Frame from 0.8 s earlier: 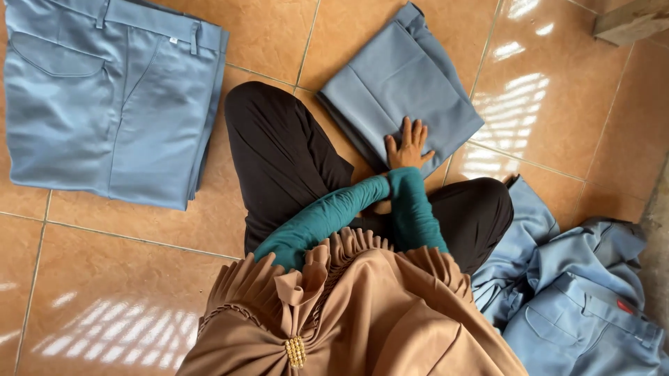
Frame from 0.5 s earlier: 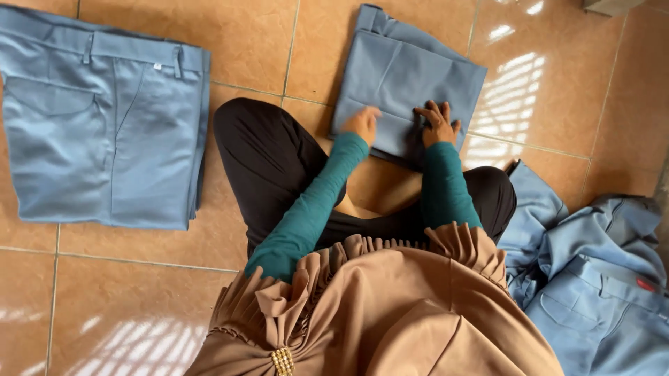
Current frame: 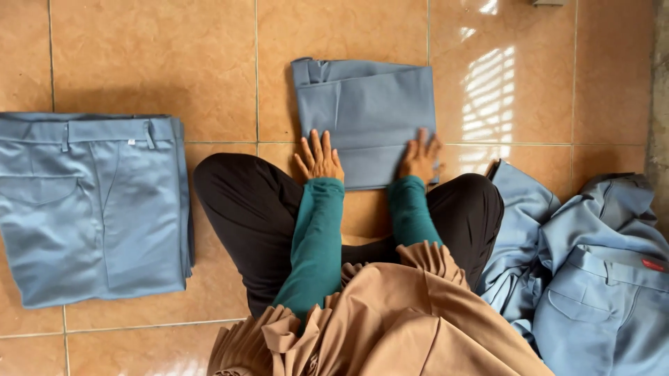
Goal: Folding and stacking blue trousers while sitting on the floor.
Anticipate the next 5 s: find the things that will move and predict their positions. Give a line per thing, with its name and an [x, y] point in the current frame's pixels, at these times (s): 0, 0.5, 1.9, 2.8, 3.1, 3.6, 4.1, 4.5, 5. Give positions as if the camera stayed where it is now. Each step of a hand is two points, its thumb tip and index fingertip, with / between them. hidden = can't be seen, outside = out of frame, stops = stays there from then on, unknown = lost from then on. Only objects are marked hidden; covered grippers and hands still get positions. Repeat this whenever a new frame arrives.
folded blue trousers: [367, 123] [367, 122] [366, 113] [350, 118] [353, 118] [365, 115] [353, 132] [311, 137] [97, 212]
left hand: [335, 151]/[326, 132] [331, 154]/[325, 134] [329, 148]/[288, 133] [380, 120]/[370, 102] [368, 172]/[366, 149] [348, 172]/[320, 174] [349, 165]/[329, 161] [254, 179]/[244, 169] [90, 288]/[70, 285]
right hand: [412, 141]/[422, 128] [342, 128]/[340, 109] [404, 143]/[417, 119] [382, 175]/[389, 165] [386, 169]/[389, 165] [395, 166]/[396, 165] [409, 130]/[400, 131] [366, 75]/[370, 65] [150, 155]/[154, 132]

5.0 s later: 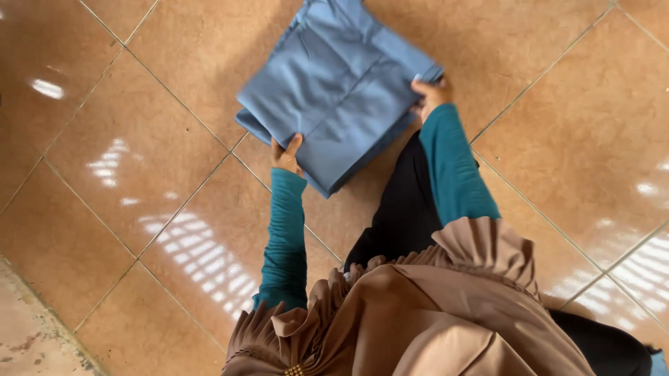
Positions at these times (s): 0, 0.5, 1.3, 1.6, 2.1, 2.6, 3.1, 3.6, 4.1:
left hand: [299, 135]/[283, 121] [305, 151]/[284, 147] [377, 122]/[365, 98] [377, 121]/[365, 98] [426, 112]/[416, 85] [510, 149]/[516, 119] [623, 310]/[660, 299] outside [595, 371]/outside
right hand: [410, 82]/[426, 67] [408, 82]/[424, 66] [382, 109]/[388, 79] [382, 109]/[389, 78] [436, 104]/[455, 80] [527, 151]/[559, 137] [651, 332]/outside outside outside

